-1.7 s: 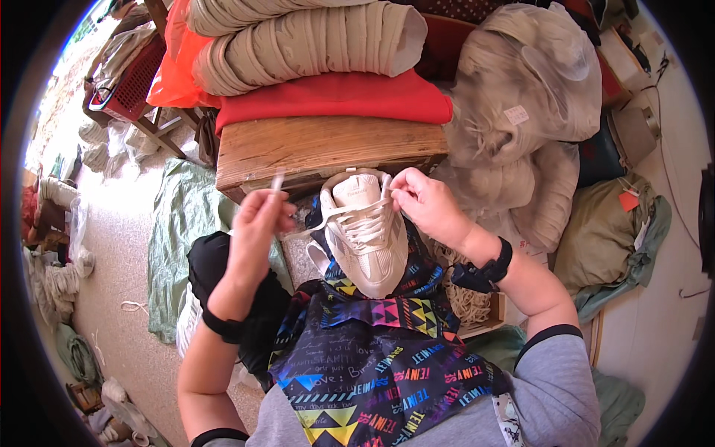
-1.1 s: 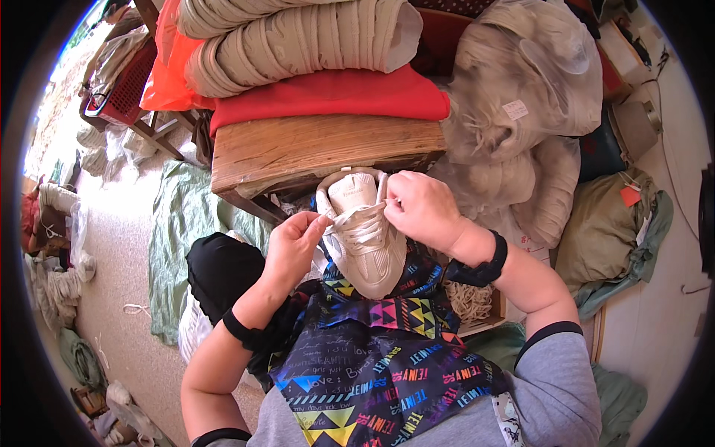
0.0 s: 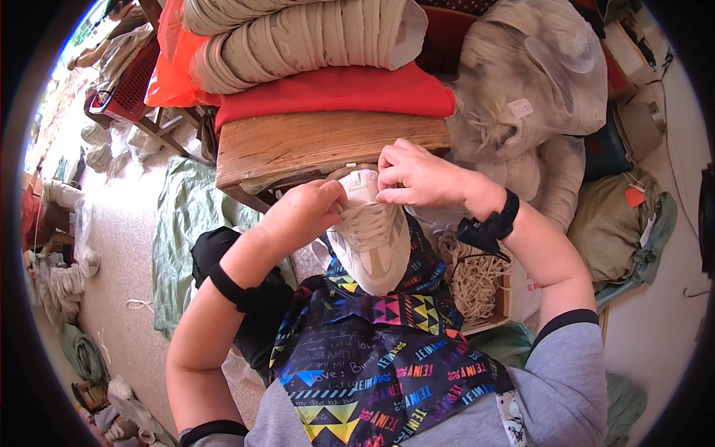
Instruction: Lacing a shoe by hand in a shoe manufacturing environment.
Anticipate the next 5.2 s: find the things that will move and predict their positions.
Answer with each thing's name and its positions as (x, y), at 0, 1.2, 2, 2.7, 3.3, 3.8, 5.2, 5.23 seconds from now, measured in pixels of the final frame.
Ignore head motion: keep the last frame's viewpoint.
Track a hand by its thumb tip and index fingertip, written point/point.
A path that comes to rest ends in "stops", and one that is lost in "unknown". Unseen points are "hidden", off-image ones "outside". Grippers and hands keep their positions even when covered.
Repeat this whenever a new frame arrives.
flat white shoelace: (366, 222) (350, 223) (367, 217) (363, 218) (366, 218) (364, 218) (353, 217) (356, 214)
left hand: (337, 219)/(342, 200) (316, 133)/(330, 129) (322, 212)/(318, 214) (333, 204)/(321, 202) (336, 209)/(334, 202) (328, 171)/(333, 177) (212, 264)/(217, 264) (199, 260)/(207, 257)
right hand: (386, 203)/(390, 195) (341, 162)/(325, 170) (400, 194)/(409, 205) (394, 194)/(398, 193) (391, 197)/(392, 186) (364, 145)/(365, 148) (374, 181)/(369, 170) (372, 181)/(368, 170)

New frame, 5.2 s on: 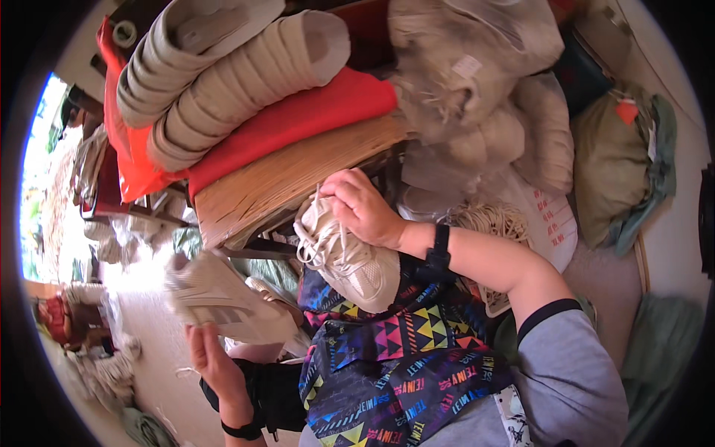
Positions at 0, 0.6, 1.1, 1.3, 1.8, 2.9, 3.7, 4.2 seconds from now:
white sneaker upper: (229, 301) (335, 222) (329, 195) (334, 194) (355, 207) (384, 202) (403, 194) (404, 194)
black mesh pouch with cables: hidden hidden (457, 446) (457, 446) (457, 446) (457, 446) outside (427, 445)
left hand: (208, 325)/(214, 321) (292, 239)/(305, 238) (289, 208)/(304, 212) (292, 205)/(308, 210) (312, 216)/(323, 217) (337, 205)/(349, 207) (356, 191)/(368, 194) (359, 190)/(372, 192)
right hand: (336, 203)/(327, 194) (474, 247)/(463, 247) (492, 388)/(488, 397) (462, 438)/(458, 444) outside/(428, 442) outside outside (403, 445)/outside

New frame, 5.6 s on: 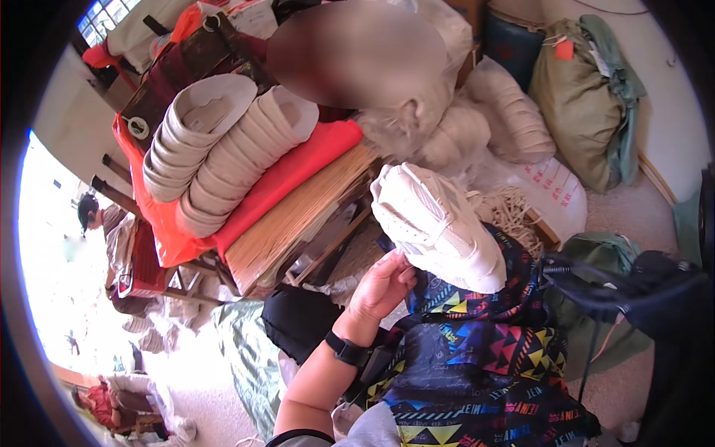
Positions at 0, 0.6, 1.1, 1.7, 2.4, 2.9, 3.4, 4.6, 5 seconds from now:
white sneaker upper: (437, 227) (439, 228) (427, 228) (440, 223) (424, 230) (437, 233) (404, 262) (368, 317) (383, 303)
black mesh pouch with cables: (673, 313) (647, 388) hidden outside outside hidden hidden hidden hidden
left hand: (398, 250)/(403, 257) (403, 251)/(412, 254) (382, 243)/(392, 244) (390, 237)/(402, 233) (378, 246)/(387, 245) (400, 258)/(405, 262) (378, 294)/(383, 301) (334, 348)/(345, 345) (351, 338)/(358, 341)
right hand: (401, 243)/(380, 206) (398, 291)/(372, 270) unknown

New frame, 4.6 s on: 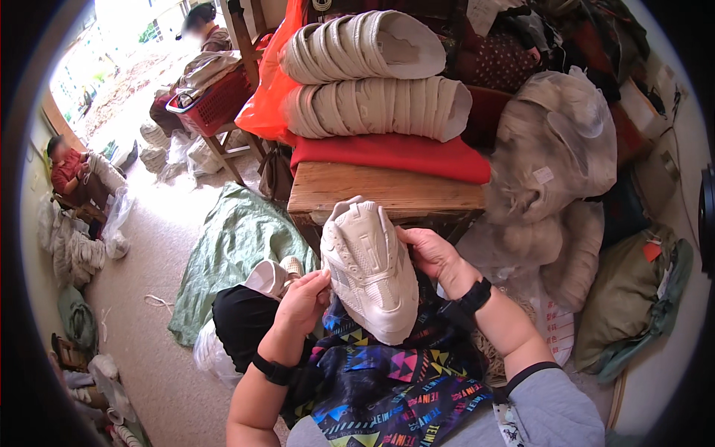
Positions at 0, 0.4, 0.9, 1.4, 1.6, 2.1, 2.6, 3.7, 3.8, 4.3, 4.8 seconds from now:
white sneaker upper: (370, 270) (387, 270) (415, 273) (410, 267) stops
flat white shoelace: hidden hidden hidden hidden hidden (494, 292) (468, 273) (421, 273) (421, 273) (424, 270) (417, 272)
left hand: (327, 270)/(336, 274) (344, 273)/(345, 279) (407, 247)/(393, 218) (395, 240)/(388, 217) (393, 241)/(384, 219) (387, 248)/(377, 217) (392, 305)/(396, 322) (406, 282)/(410, 281) (405, 283)/(408, 274) (418, 302)/(412, 272) (413, 294)/(409, 266)
right hand: (397, 225)/(384, 232) (414, 226)/(403, 238) (430, 221)/(426, 208) (481, 251)/(473, 253) (490, 305)/(493, 307) (496, 281)/(491, 284) (532, 240)/(524, 249) (437, 275)/(436, 271) (441, 270)/(441, 266) (436, 267)/(444, 264) (427, 268)/(430, 267)

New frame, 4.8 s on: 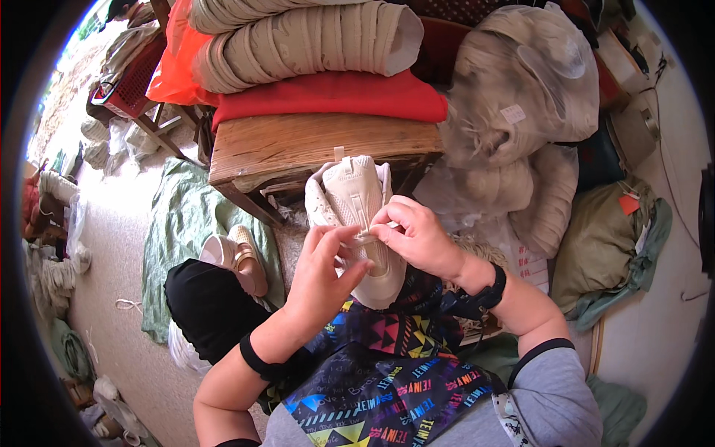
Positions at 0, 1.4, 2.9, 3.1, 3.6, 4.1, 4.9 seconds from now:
flat white shoelace: (365, 236) (340, 225) (356, 233) (361, 234) (365, 231) (367, 233) (371, 235)
left hand: (363, 263)/(354, 231) (168, 224)/(166, 223) (236, 228)/(239, 213) (318, 232)/(322, 235) (337, 240)/(334, 241) (345, 252)/(336, 259) (346, 249)/(346, 223)
right hand: (377, 230)/(381, 228) (403, 235)/(406, 231) (456, 206)/(452, 191) (402, 214)/(398, 209) (395, 226)/(397, 230) (391, 230)/(395, 229) (394, 233)/(402, 240)

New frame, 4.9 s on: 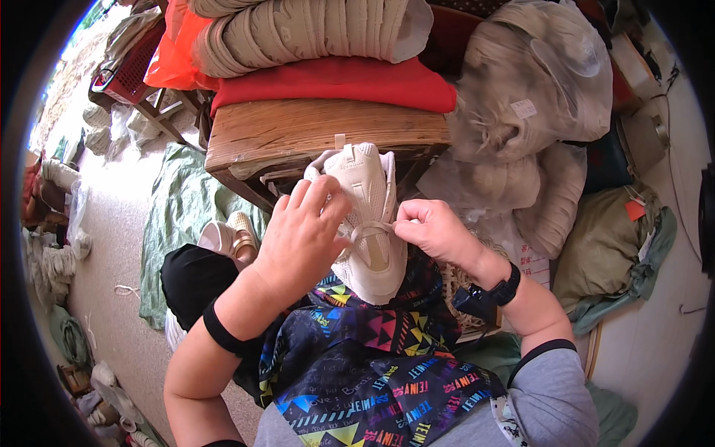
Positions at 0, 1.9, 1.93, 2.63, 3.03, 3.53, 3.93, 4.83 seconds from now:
left hand: (344, 241)/(345, 215) (361, 203)/(363, 198) (361, 204)/(363, 199) (369, 221)/(377, 207) (372, 221)/(374, 209) (370, 220)/(371, 213) (370, 219)/(375, 209) (375, 200)/(371, 198)
right hand: (395, 226)/(403, 233) (395, 235)/(384, 207) (394, 235)/(386, 208) (390, 237)/(385, 212) (390, 233)/(395, 213) (386, 235)/(393, 215) (396, 233)/(399, 215) (389, 232)/(392, 215)

